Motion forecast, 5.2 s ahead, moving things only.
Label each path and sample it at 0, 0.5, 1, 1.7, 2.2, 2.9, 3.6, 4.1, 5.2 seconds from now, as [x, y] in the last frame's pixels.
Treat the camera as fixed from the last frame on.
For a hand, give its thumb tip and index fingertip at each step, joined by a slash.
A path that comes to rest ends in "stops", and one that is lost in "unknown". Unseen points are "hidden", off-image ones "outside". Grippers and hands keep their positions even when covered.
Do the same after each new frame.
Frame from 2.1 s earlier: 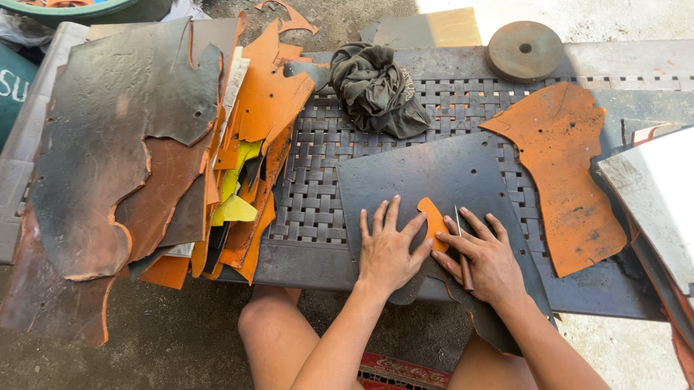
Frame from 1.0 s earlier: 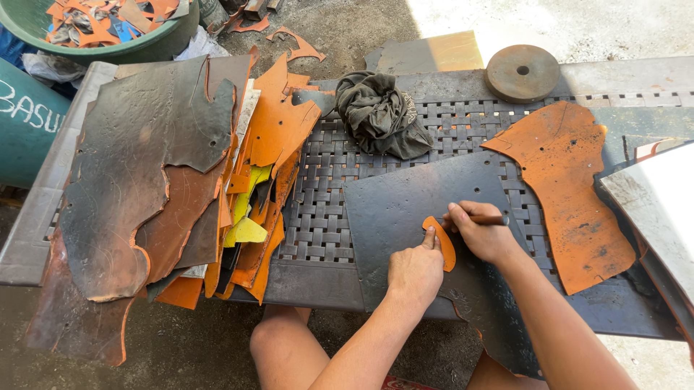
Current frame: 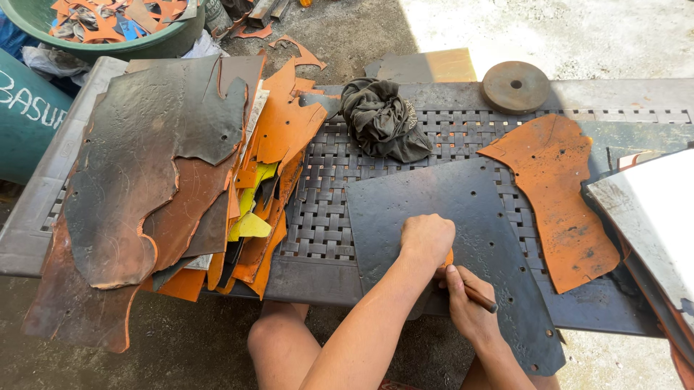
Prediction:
small curved orange template: [448, 258] [441, 256] [435, 255] [435, 255] [436, 244] [435, 238] [407, 268] [410, 250] [466, 233]
awl with brown handle: [473, 294] [517, 285] [437, 212] [408, 221] [429, 184] [473, 192] [525, 321] [516, 318] [496, 264]
left hand: [435, 247]/[434, 244] [444, 246]/[445, 246] [467, 270]/[458, 267] [471, 269]/[460, 268] [473, 272]/[461, 270] [464, 269]/[458, 266] [390, 276]/[392, 268] [415, 278]/[400, 251] [461, 252]/[452, 231]
right hand: [451, 268]/[438, 273] [495, 254]/[486, 265] [412, 220]/[427, 235] [397, 227]/[409, 225] [408, 186]/[427, 202] [455, 181]/[459, 200] [505, 307]/[519, 296] [498, 303]/[499, 287] [474, 267]/[474, 246]

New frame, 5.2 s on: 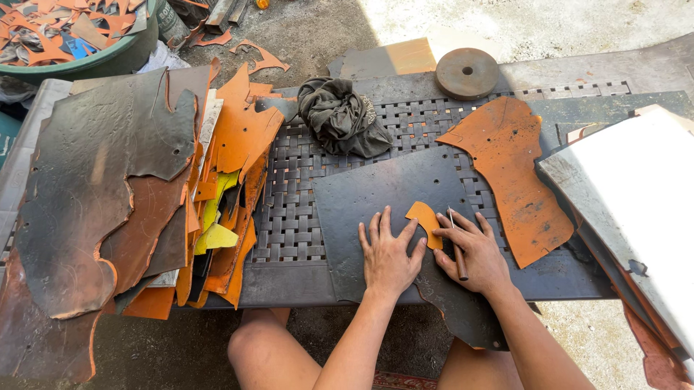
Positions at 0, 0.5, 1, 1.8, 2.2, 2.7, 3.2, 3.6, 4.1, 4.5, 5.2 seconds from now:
awl with brown handle: [458, 249] [456, 249] [458, 250] [458, 250] [458, 250] [458, 251] [459, 250] [460, 249] [458, 248] [459, 248] [470, 237]
left hand: [423, 241]/[414, 222] [421, 241]/[414, 219] [421, 241]/[415, 220] [418, 241]/[414, 221] [409, 241]/[414, 220] stops
right hand: [437, 254]/[436, 234] [437, 252]/[436, 232] [437, 253]/[436, 233] [437, 253]/[436, 235] [436, 254]/[437, 235] [437, 254]/[436, 235] [437, 251]/[437, 236] [436, 251]/[437, 234] [429, 253]/[438, 234] [436, 249]/[437, 233] [450, 239]/[451, 224]

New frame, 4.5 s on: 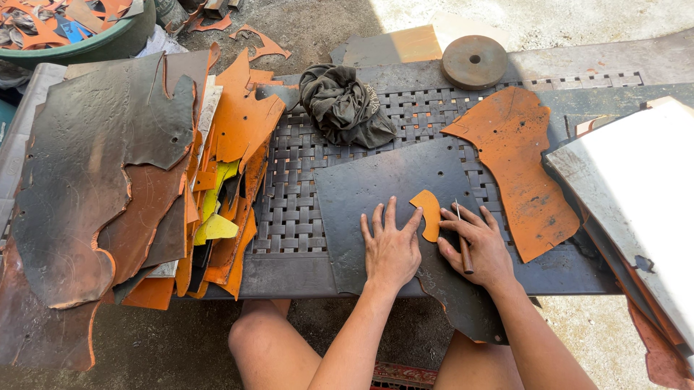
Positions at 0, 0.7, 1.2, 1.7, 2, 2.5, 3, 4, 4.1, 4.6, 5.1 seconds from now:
awl with brown handle: [463, 243] [475, 231] [453, 296] [453, 294] [455, 291] [480, 260] [457, 244] stops
left hand: [412, 235]/[420, 210] [412, 234]/[416, 207] [413, 233]/[415, 206] [413, 233]/[415, 206] [414, 234]/[416, 207] [423, 234]/[415, 210] [426, 238]/[416, 213] [422, 240]/[417, 213] [422, 240]/[417, 213] [422, 240]/[416, 213] [423, 230]/[417, 215]
right hand: [440, 243]/[441, 227] [455, 233]/[456, 218] [439, 281]/[441, 262] [441, 282]/[442, 261] [447, 278]/[451, 260] [465, 244]/[472, 225] [437, 242]/[437, 226] stops

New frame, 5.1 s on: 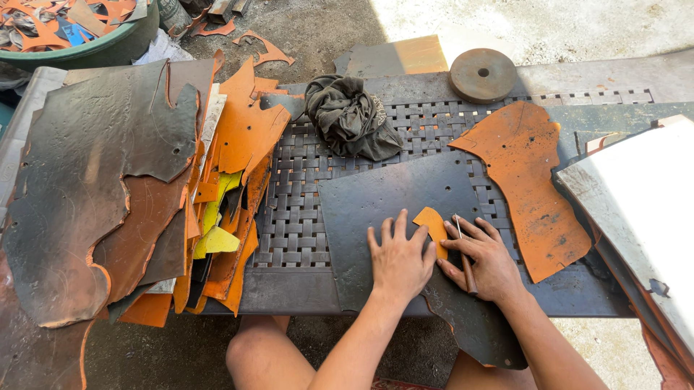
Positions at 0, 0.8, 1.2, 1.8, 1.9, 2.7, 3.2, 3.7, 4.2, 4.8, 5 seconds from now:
awl with brown handle: [465, 261] [476, 246] [475, 248] [474, 249] [474, 250] [471, 250] [507, 217] [467, 176] [481, 213] [471, 310] [466, 307]
left hand: [431, 247]/[424, 230] [439, 248]/[429, 229] [432, 241]/[430, 230] [428, 242]/[430, 229] [428, 242]/[430, 229] [434, 249]/[424, 238] [431, 257]/[429, 231] [428, 253]/[427, 230] [425, 252]/[425, 232] [445, 231]/[445, 234] [445, 233]/[446, 235]
right hand: [441, 262]/[445, 243] [451, 258]/[448, 231] [450, 259]/[448, 232] [447, 260]/[448, 233] [447, 260]/[448, 233] [444, 266]/[449, 233] [477, 207]/[463, 204] [444, 174]/[442, 194] [454, 199]/[453, 216] [454, 283]/[447, 276] [448, 279]/[446, 271]

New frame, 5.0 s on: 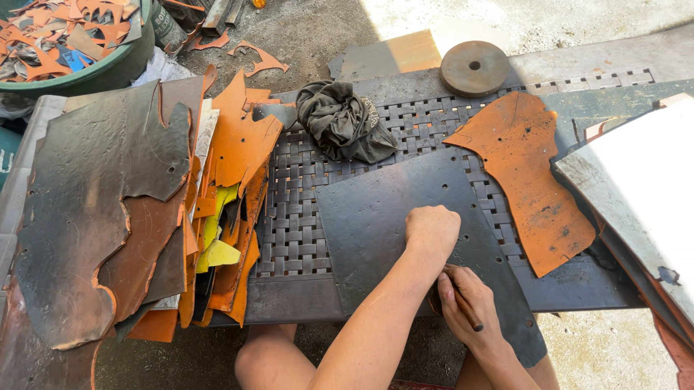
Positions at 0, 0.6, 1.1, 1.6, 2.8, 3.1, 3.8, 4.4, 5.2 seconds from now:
small curved orange template: hidden hidden [427, 230] [425, 235] [431, 232] [432, 226] [358, 267] [395, 286] [440, 241]
awl with brown handle: [463, 303] [471, 298] [499, 188] [425, 201] [413, 171] [484, 147] [521, 355] [517, 367] [479, 283]
left hand: [441, 231]/[442, 233] [438, 241]/[438, 238] [454, 256]/[446, 250] [463, 259]/[452, 254] [450, 251]/[445, 248] [450, 251]/[446, 254] [358, 296]/[345, 279] [369, 282]/[370, 276] [408, 238]/[411, 212]
right hand: [443, 276]/[442, 269] [448, 274]/[451, 276] [454, 175]/[447, 196] [405, 220]/[423, 226] [393, 181]/[410, 192] [449, 149]/[472, 169] [493, 334]/[504, 328] [493, 339]/[492, 329] [457, 280]/[471, 241]

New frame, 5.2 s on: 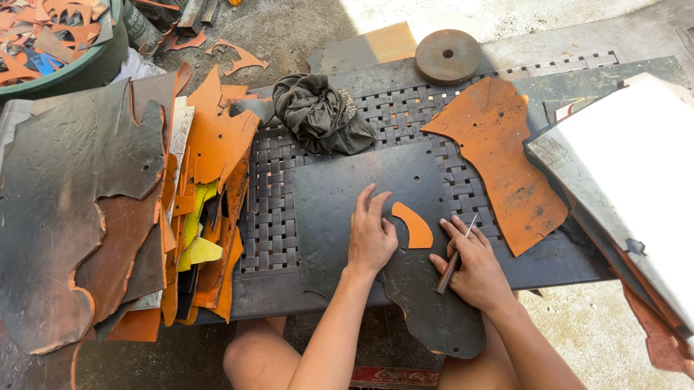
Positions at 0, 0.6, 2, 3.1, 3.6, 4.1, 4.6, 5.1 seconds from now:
small curved orange template: [415, 223] [425, 201] [421, 200] [420, 194] [420, 195] [422, 198] [420, 193] [418, 193]
awl with brown handle: [453, 261] [454, 231] [460, 231] [472, 164] [440, 154] [442, 161] [468, 207] [458, 220]
left hand: [384, 222]/[386, 196] [414, 220]/[400, 196] [418, 220]/[407, 195] [423, 224]/[413, 200] [426, 226]/[413, 199] [417, 226]/[414, 194] [422, 217]/[413, 196] [416, 211]/[413, 192]
right hand: [433, 260]/[445, 222] [436, 229]/[457, 231] [437, 225]/[462, 231] [447, 152]/[434, 163] [415, 151]/[416, 169] [412, 159]/[417, 176] [431, 204]/[435, 196] [425, 223]/[432, 209]

